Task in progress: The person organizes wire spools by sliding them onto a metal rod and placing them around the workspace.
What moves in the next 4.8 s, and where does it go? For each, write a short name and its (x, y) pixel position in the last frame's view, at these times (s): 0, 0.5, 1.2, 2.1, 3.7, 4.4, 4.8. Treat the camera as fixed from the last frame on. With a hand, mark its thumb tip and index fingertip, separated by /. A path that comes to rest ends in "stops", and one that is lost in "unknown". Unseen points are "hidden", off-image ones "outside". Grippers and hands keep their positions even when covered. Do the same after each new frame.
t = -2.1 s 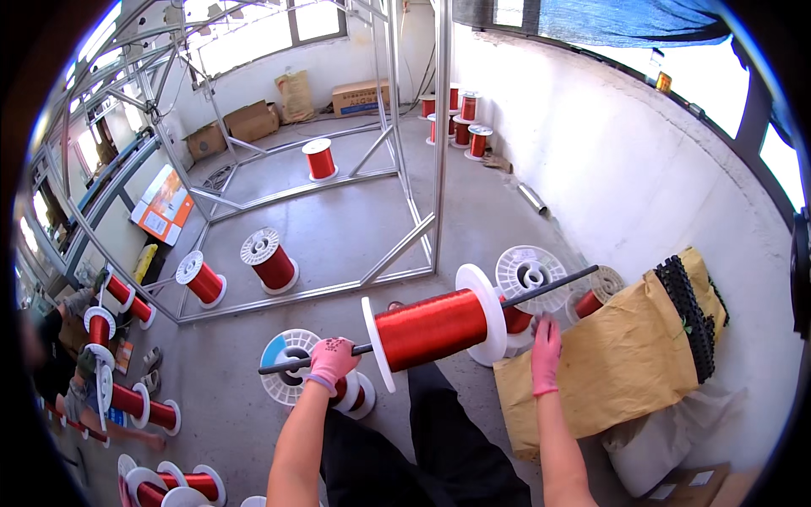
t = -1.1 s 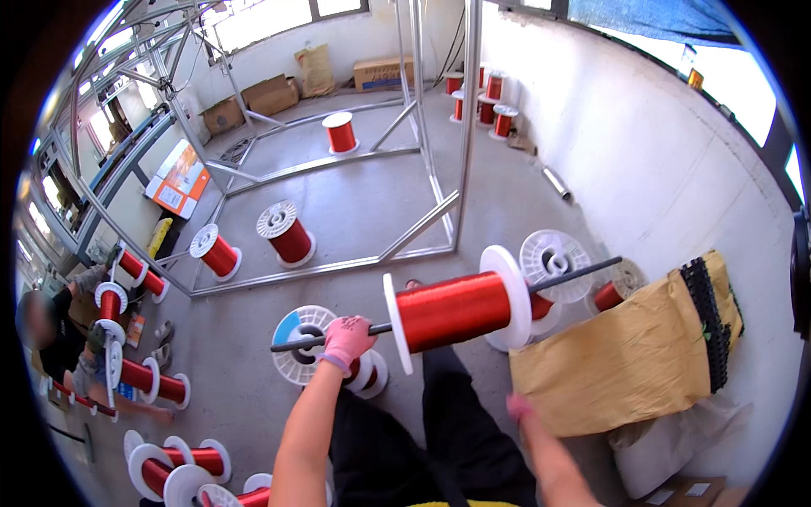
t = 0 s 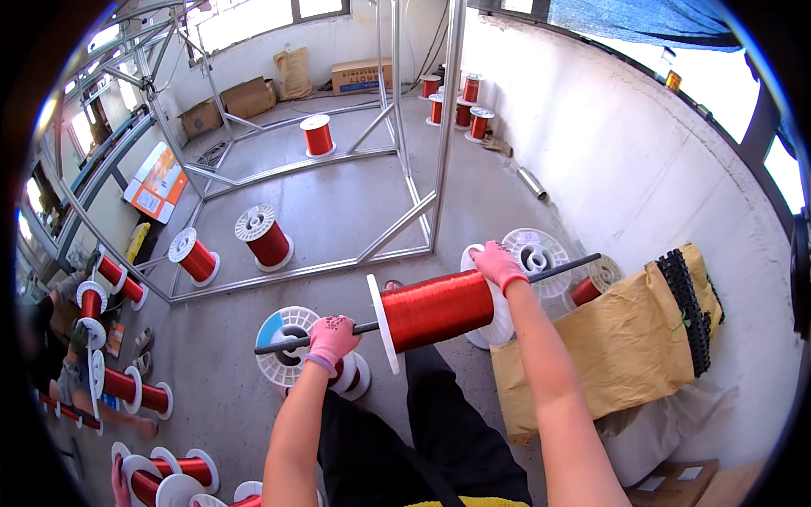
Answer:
right hand: (473, 251)/(486, 252) (504, 392)/(506, 385) (535, 260)/(539, 252) (500, 395)/(502, 387) (500, 381)/(506, 372) (548, 326)/(545, 328) (481, 231)/(503, 229)

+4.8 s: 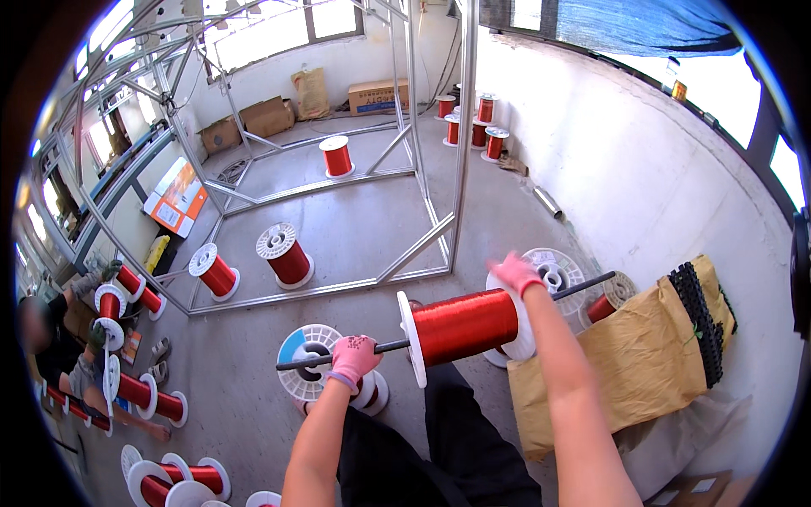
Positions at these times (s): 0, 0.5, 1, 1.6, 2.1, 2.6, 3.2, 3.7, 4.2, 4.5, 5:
white spool of red wire: (465, 327) (457, 330) (449, 330) (463, 327) (452, 330) (448, 329) (462, 328) (461, 329) (463, 328) (466, 325) (468, 323)
dark metal rod: (394, 345) (384, 348) (382, 347) (389, 346) (378, 351) (380, 349) (390, 347) (389, 347) (388, 349) (389, 348) (399, 342)
right hand: (494, 252)/(515, 249) (513, 359)/(520, 349) (522, 406)/(525, 409) (498, 252)/(518, 251) (512, 340)/(518, 329) (532, 395)/(532, 391) (492, 270)/(504, 270) (510, 377)/(517, 373) (555, 357)/(553, 354) (527, 270)/(527, 270) (511, 271)/(504, 280)

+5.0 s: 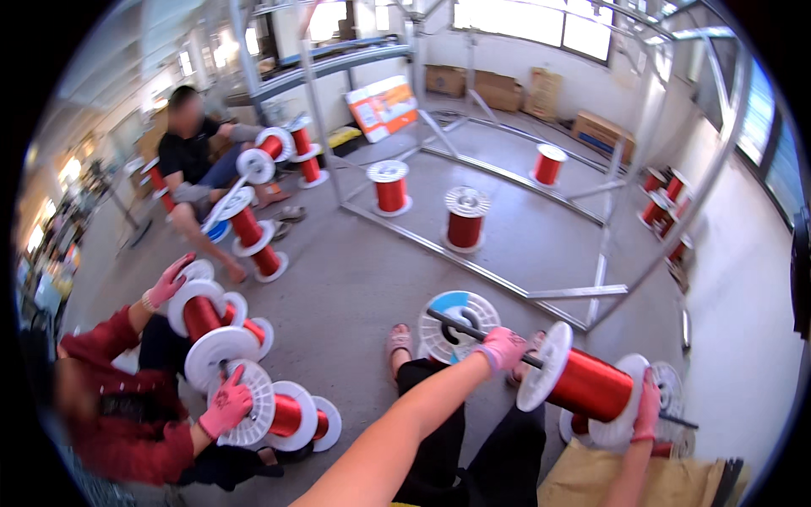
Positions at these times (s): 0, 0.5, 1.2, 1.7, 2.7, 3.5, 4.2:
white spool of red wire: (588, 385) (571, 379) (548, 372) (577, 381) (569, 382) (576, 383) (571, 379)
dark metal rod: (531, 360) (506, 354) (505, 349) (514, 353) (519, 357) (521, 356) (512, 353)
right hand: (649, 369)/(636, 372) (626, 380)/(631, 382) (544, 478)/(539, 481) (636, 351)/(640, 361) (600, 462)/(592, 462) (635, 358)/(637, 367) (596, 429)/(605, 424)

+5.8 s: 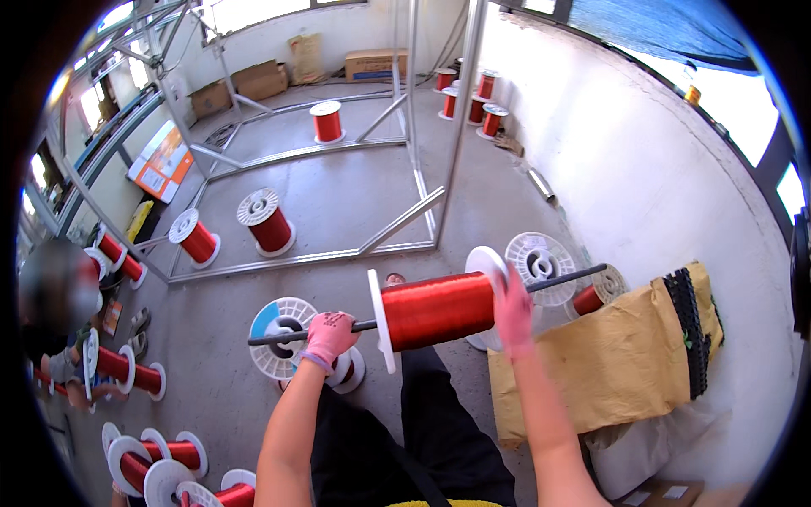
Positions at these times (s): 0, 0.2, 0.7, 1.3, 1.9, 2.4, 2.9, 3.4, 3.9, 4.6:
white spool of red wire: (438, 311) (454, 316) (475, 314) (451, 313) (436, 310) (433, 309) (446, 308) (445, 311) (443, 306) (451, 308)
dark metal rod: (365, 326) (377, 330) (397, 321) (370, 323) (356, 325) (362, 324) (370, 321) (368, 324) (371, 322) (374, 322)
right hand: (498, 287)/(506, 278) (495, 411)/(498, 407) (528, 344)/(525, 326) (477, 255)/(516, 209) (496, 347)/(501, 336) (511, 389)/(512, 378) (515, 232)/(535, 228) (492, 257)/(501, 257) (503, 393)/(504, 397) (494, 239)/(520, 233)

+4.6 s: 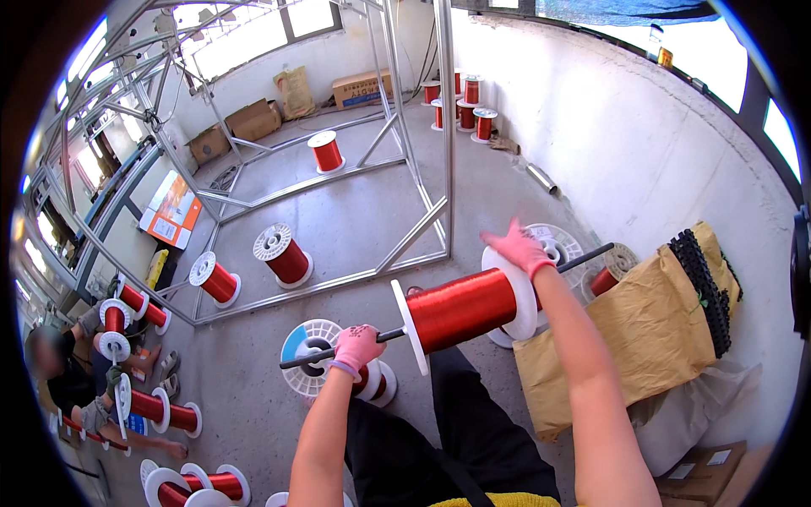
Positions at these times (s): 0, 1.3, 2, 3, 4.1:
right hand: (489, 237)/(514, 226) (557, 290)/(559, 283) (495, 253)/(504, 254) (556, 307)/(551, 317) (529, 388)/(530, 379)

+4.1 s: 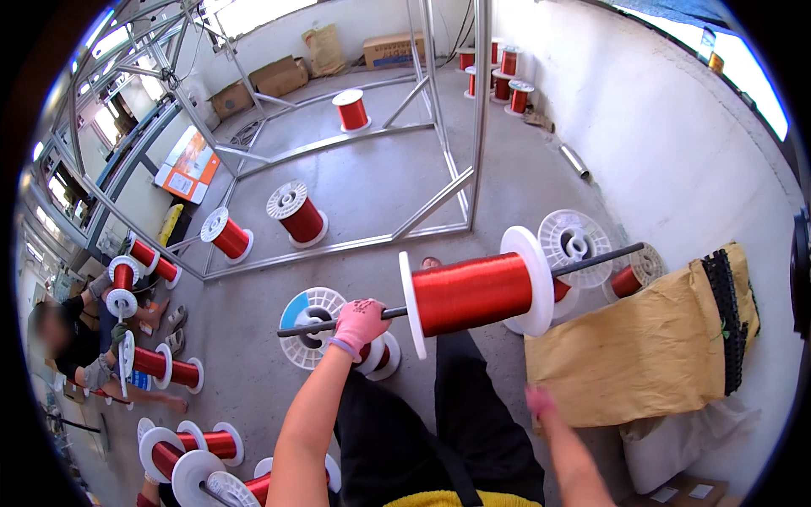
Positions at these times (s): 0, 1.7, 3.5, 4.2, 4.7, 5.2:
white spool of red wire: (473, 294) (456, 296) stops
right hand: (530, 380)/(533, 370) (522, 381)/(527, 372) (524, 392)/(527, 382) (539, 381)/(543, 382) (499, 235)/(515, 238) (517, 401)/(518, 394)

